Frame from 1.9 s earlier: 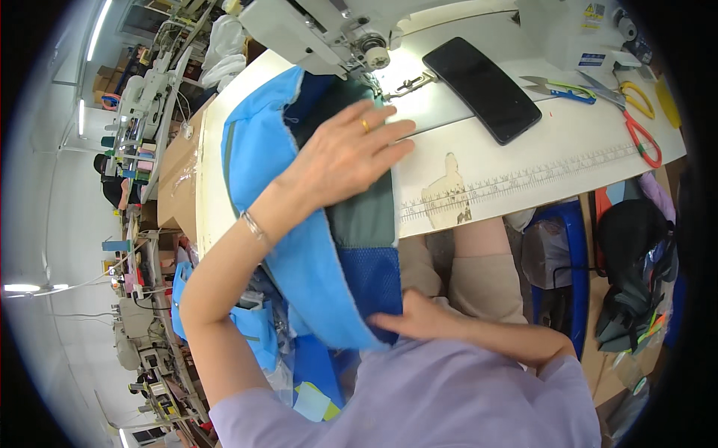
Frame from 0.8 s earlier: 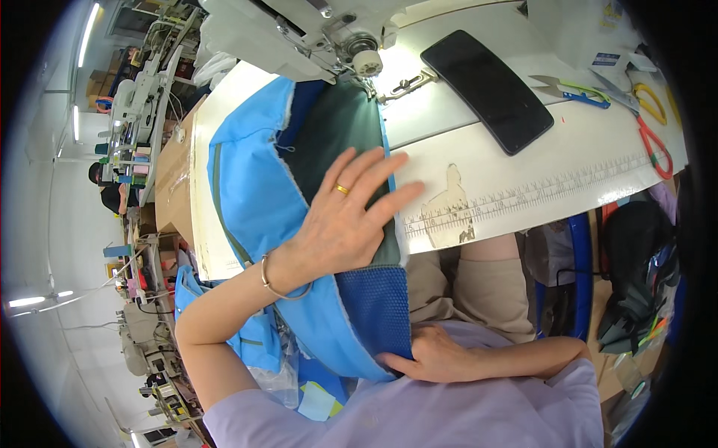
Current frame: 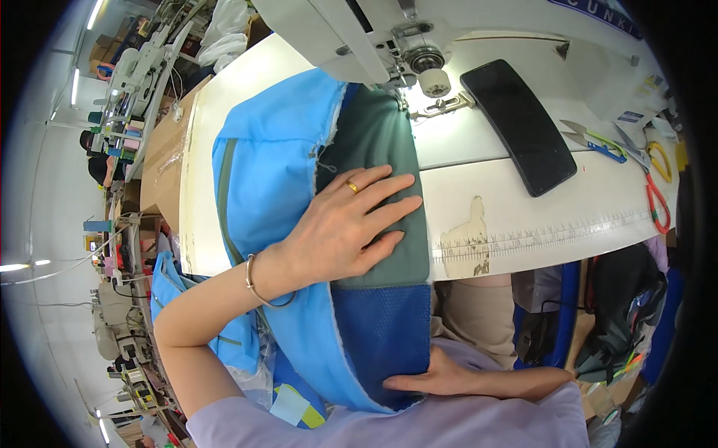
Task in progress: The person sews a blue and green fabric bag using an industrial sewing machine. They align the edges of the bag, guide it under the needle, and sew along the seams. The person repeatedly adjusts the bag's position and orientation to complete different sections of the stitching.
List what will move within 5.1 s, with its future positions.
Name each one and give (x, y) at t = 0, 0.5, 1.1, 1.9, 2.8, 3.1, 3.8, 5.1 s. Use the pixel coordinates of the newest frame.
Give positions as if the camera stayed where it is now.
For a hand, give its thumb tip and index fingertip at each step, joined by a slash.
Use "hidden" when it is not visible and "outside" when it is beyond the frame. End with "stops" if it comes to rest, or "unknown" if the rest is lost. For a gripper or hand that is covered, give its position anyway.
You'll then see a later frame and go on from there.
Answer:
blue and green fabric bag: (323, 235) (320, 213) (313, 208) (320, 207) (324, 168) (320, 171) (323, 156) (319, 184)
left hand: (387, 235)/(416, 202) (372, 170)/(405, 152) (392, 179)/(405, 179) (368, 236)/(405, 213) (396, 152)/(393, 137) (395, 166)/(402, 137) (387, 226)/(374, 220) (353, 202)/(377, 165)
right hand: (380, 384)/(379, 368) (374, 335)/(387, 337) (372, 348)/(380, 325) (382, 362)/(393, 352) (404, 286)/(401, 314) (423, 307)/(426, 290) (405, 300)/(402, 274) (399, 321)/(393, 308)

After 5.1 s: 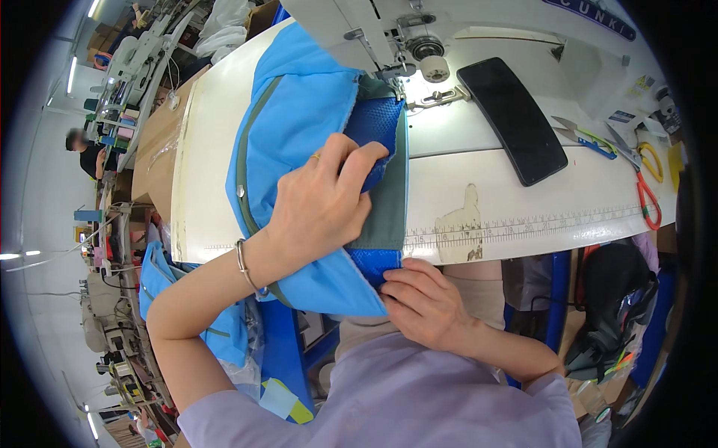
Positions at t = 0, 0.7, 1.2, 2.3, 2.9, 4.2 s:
blue and green fabric bag: (317, 168) (325, 180) (324, 154) (326, 115) (327, 121) (318, 127)
left hand: (350, 187)/(376, 150) (395, 247)/(402, 221) (403, 208)/(403, 190) (361, 133)/(375, 105) (371, 179)/(383, 162) (383, 179)/(398, 153)
right hand: (392, 309)/(386, 296) (403, 318)/(399, 307) (410, 295)/(406, 276) (403, 257)/(394, 226) (405, 261)/(398, 232) unknown

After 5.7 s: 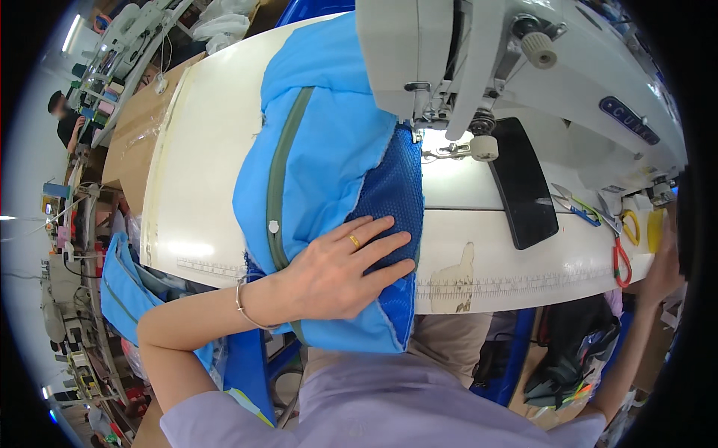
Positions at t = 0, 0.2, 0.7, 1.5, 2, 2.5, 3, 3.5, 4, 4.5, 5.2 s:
blue and green fabric bag: (329, 179) (334, 176) (320, 176) (328, 181) (326, 183) (327, 170) (330, 142) (334, 128) (332, 124) (333, 132) (330, 131)
left hand: (379, 284)/(404, 259) (404, 277)/(428, 233) (391, 207)/(402, 173) (375, 266)/(404, 236) (357, 263)/(391, 245) (374, 271)/(401, 245) (378, 229)/(404, 207) (379, 206)/(400, 188) (384, 197)/(398, 184) (377, 200)/(401, 184) (380, 203)/(404, 184)
right hand: (626, 246)/(645, 208) (464, 310)/(460, 281) (391, 318)/(383, 299) (409, 321)/(403, 303) (414, 320)/(409, 305) (414, 325)/(414, 303) (425, 290)/(415, 265) (416, 292)/(405, 263) (412, 281)/(403, 254) (413, 280)/(403, 256) (419, 270)/(410, 250)

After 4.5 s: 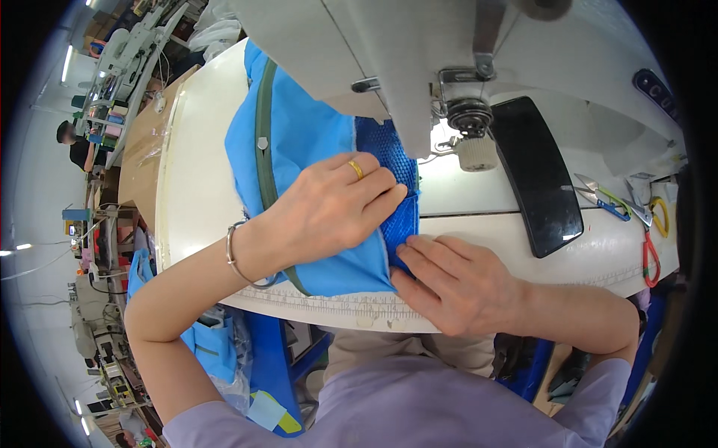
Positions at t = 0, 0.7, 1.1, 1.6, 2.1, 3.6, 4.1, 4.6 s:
blue and green fabric bag: (314, 140) (309, 138) (304, 113) (302, 114) (306, 105) (308, 101) (273, 125) (209, 250)
left hand: (373, 209)/(398, 189) (377, 210)/(402, 188) (383, 165)/(395, 152) (379, 161)/(394, 151) (382, 148)/(407, 152) (397, 151)/(408, 152) (360, 188)/(373, 188) (250, 266)/(227, 231)
right hand: (417, 294)/(405, 270) (424, 283)/(413, 262) (427, 242)/(418, 219) (429, 235)/(421, 212) (494, 124)/(498, 105) (487, 172)/(493, 183) (499, 171)/(500, 180) (426, 272)/(430, 282)

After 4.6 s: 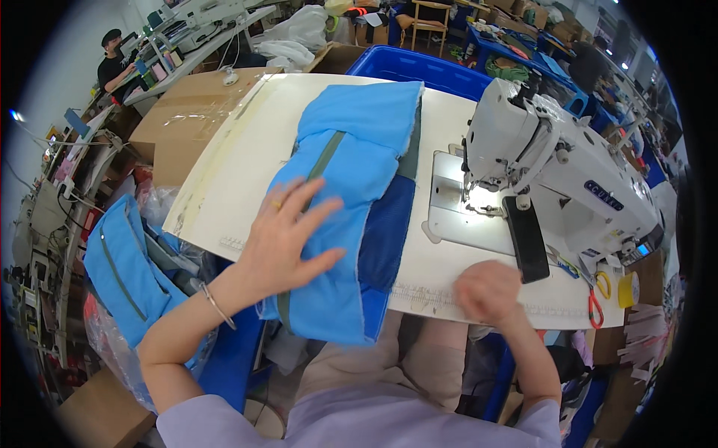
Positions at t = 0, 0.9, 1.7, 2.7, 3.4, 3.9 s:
blue and green fabric bag: (348, 202) (313, 240) (199, 186) (249, 222) (263, 195) (341, 111)
left hand: (328, 242)/(337, 202) (255, 201)/(258, 178) (82, 152)/(88, 128) (250, 231)/(246, 192) (289, 218)/(266, 183) (257, 104)/(251, 84)
right hand: (458, 281)/(463, 284) (399, 316)/(395, 298) (383, 332)/(373, 318) (393, 311)/(385, 300) (387, 301)/(379, 287) (390, 301)/(382, 285)

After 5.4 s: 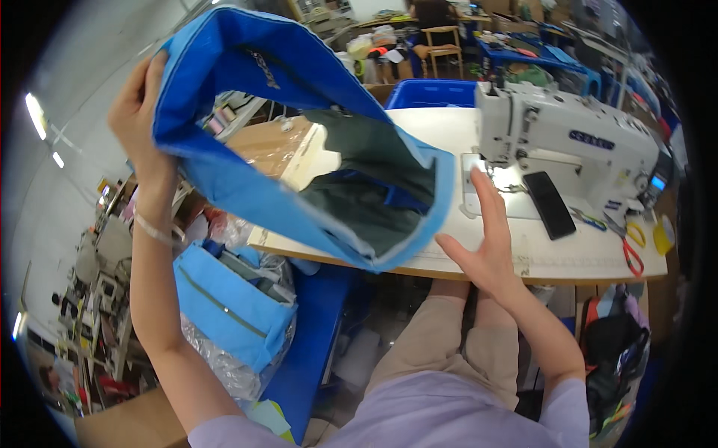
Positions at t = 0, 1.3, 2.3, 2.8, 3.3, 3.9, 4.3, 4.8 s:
blue and green fabric bag: (303, 146) (414, 240) (417, 243) (418, 241) (412, 245) (396, 265) (412, 242) (424, 224)
left hand: (161, 59)/(162, 53) (468, 200)/(470, 175) (455, 221)/(470, 200) (469, 224)/(482, 194) (452, 230)/(473, 208) (402, 345)/(410, 324) (417, 156)/(423, 144) (456, 189)/(470, 169)
right hand: (442, 236)/(473, 171) (427, 326)/(419, 318) (396, 325)/(389, 318) (423, 333)/(411, 329) (418, 350)/(411, 342) (423, 355)/(412, 342) (417, 362)/(415, 362) (489, 285)/(479, 266)

